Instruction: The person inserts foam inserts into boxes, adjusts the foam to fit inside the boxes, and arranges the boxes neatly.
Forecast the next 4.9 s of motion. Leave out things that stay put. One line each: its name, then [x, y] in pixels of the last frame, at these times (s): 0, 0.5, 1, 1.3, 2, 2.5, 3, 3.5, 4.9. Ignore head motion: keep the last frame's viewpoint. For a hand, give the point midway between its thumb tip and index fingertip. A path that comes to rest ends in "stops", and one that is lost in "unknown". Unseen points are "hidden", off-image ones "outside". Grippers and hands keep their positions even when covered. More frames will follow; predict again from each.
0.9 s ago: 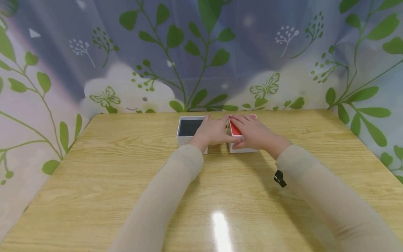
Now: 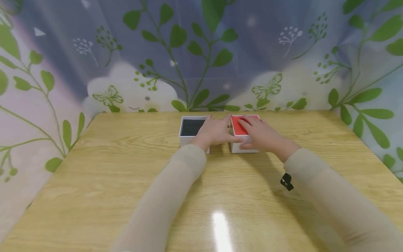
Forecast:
right hand: [237, 133] [237, 133] [236, 138] [236, 139] [239, 138] [244, 137] [250, 137] [254, 137] [249, 130]

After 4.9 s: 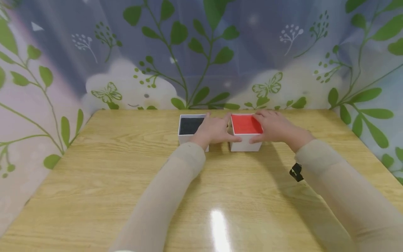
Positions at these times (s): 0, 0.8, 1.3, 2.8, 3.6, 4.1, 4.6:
right hand: [249, 128] [241, 130] [235, 131] [237, 141] [253, 137] stops

